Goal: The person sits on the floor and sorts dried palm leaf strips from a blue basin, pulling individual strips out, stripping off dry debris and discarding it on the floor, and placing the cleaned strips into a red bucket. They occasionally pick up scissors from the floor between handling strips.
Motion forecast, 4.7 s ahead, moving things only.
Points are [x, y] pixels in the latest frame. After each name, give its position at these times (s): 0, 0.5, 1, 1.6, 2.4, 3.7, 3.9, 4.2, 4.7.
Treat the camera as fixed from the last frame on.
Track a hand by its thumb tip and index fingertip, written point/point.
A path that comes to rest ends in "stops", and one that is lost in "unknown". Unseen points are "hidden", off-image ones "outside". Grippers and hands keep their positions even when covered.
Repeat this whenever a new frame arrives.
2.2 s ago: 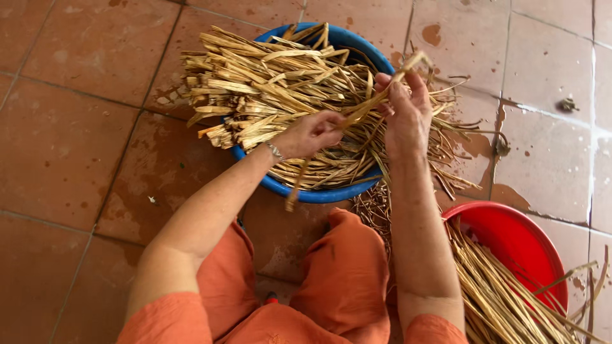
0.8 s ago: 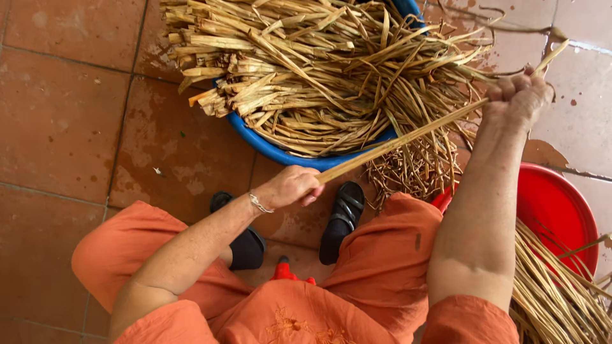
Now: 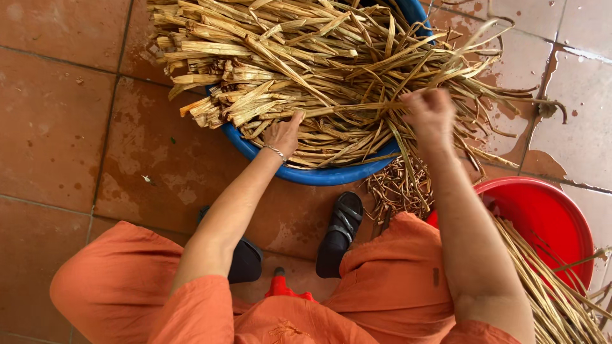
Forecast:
bunch of dried palm leaf strips: [368, 106] [366, 90] [321, 94] [328, 105] [236, 125] [332, 129] [306, 125] [306, 133] [305, 136]
left hand: [294, 134]/[300, 120] [296, 143]/[299, 132] [247, 113]/[248, 115] [247, 174]/[247, 171] outside [277, 109]/[276, 109] [283, 137]/[280, 134] [269, 157]/[273, 155] [279, 159]/[283, 162]
right hand: [410, 92]/[414, 92] [337, 121]/[341, 121] [408, 86]/[419, 83] [302, 105]/[289, 115] [384, 82]/[365, 87] [325, 124]/[310, 134] [313, 117]/[299, 120] [342, 100]/[330, 104] [321, 116]/[312, 120]

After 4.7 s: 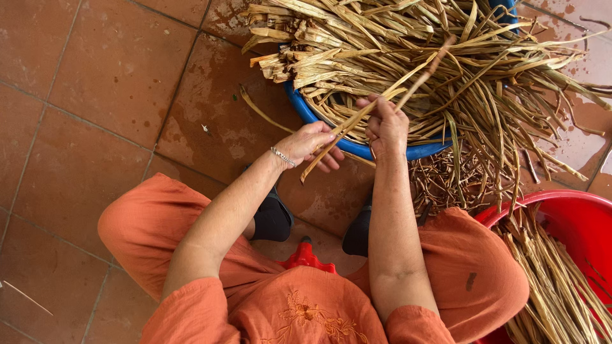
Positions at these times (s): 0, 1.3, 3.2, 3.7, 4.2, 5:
bunch of dried palm leaf strips: [361, 115] [339, 142] [482, 153] [484, 154] [537, 109] [542, 118]
left hand: [332, 133]/[334, 138] [214, 204]/[222, 196] [354, 170]/[344, 184] [336, 164]/[333, 175] [347, 125]/[346, 121] [360, 86]/[364, 72]
right hand: [382, 97]/[372, 101] [449, 79]/[436, 78] unknown

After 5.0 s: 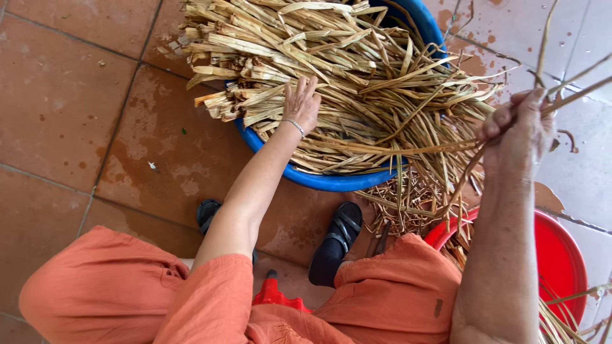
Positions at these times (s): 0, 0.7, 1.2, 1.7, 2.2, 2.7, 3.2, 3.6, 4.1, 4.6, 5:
bunch of dried palm leaf strips: [469, 145] [433, 127] [425, 127] [388, 107] [434, 2] [382, 60] [391, 61] [423, 101] [454, 149] [416, 131] [378, 122]
left hand: [313, 114]/[315, 100] [299, 117]/[307, 95] [309, 112]/[305, 119] outside [281, 144]/[280, 114] outside [382, 49]/[389, 60] [374, 126]/[373, 147] [342, 187]/[339, 203] [327, 171]/[329, 183] [367, 133]/[371, 149]
right hand: [539, 91]/[517, 102] [446, 87]/[422, 100] [421, 93]/[405, 104] [384, 65]/[354, 79] outside [354, 85]/[352, 73] [407, 22]/[389, 32] [496, 36]/[491, 41] [585, 104]/[585, 102] [576, 88]/[556, 98] [382, 94]/[382, 116]

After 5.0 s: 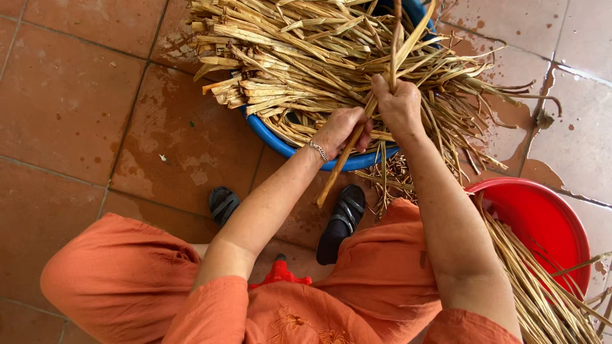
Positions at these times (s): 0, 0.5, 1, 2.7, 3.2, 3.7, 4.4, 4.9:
bunch of dried palm leaf strips: [373, 103] [401, 106] [415, 97] [459, 43] [472, 43] [356, 53] [339, 74] [343, 74]
left hand: [363, 114]/[367, 129] [360, 144]/[366, 156] [352, 152]/[357, 162] [410, 133]/[427, 119] [406, 134]/[433, 121] [349, 104]/[351, 98] [348, 102]/[349, 102] [339, 116]/[341, 117]
right hand: [375, 76]/[376, 99] [446, 39]/[437, 65] [471, 35]/[453, 59] unknown

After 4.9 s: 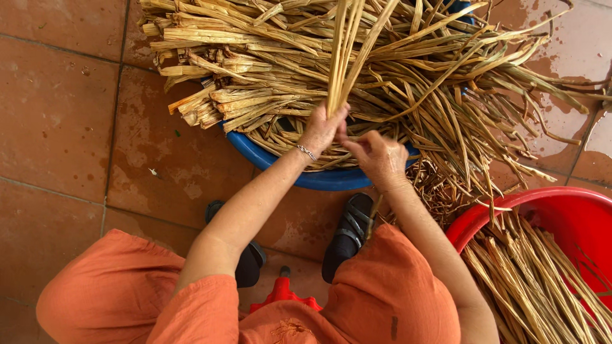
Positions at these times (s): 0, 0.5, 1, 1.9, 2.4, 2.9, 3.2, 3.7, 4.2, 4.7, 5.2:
bunch of dried palm leaf strips: [348, 53] [384, 83] [379, 76] [334, 68] [380, 69] [351, 115] [346, 112] [321, 88] [319, 68] [316, 73] [308, 80]
black scissors: hidden hidden hidden hidden [396, 268] [396, 268] [396, 268] [387, 247] [405, 251] [465, 271] [470, 284]
left hand: [346, 106]/[348, 105] [331, 126]/[327, 118] [322, 121]/[319, 118] [205, 128]/[182, 127] [189, 82]/[192, 73] [418, 194]/[459, 153] [415, 159]/[424, 149] [413, 132]/[412, 133] [399, 116]/[404, 116] [382, 132]/[391, 127] [375, 141]/[383, 135]
right hand: [348, 146]/[361, 140] [337, 156]/[344, 115] [348, 119]/[355, 116] [456, 17]/[437, 27] [568, 91]/[549, 85] [456, 174]/[449, 161] [410, 207]/[408, 195] [372, 251]/[391, 244] [390, 245]/[398, 234] [463, 271]/[433, 210] [454, 280]/[440, 232]

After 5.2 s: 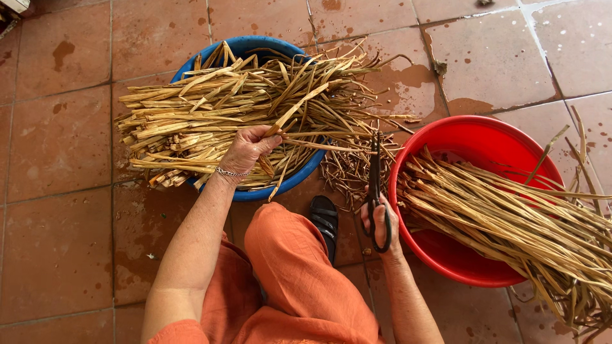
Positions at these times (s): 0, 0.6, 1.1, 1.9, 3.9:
bunch of dried palm leaf strips: [251, 146] [257, 155] [258, 167] [256, 159] [489, 229]
black scissors: [375, 191] [367, 188] [372, 179] [360, 234] [363, 243]
left hand: [278, 139]/[284, 135] [294, 150]/[298, 144] [300, 172]/[307, 166] [289, 151]/[298, 146] [258, 160]/[259, 153]
right hand: [381, 206]/[369, 188] [362, 205]/[363, 182] [387, 188]/[362, 179] [354, 249]/[368, 232] [569, 257]/[564, 257]

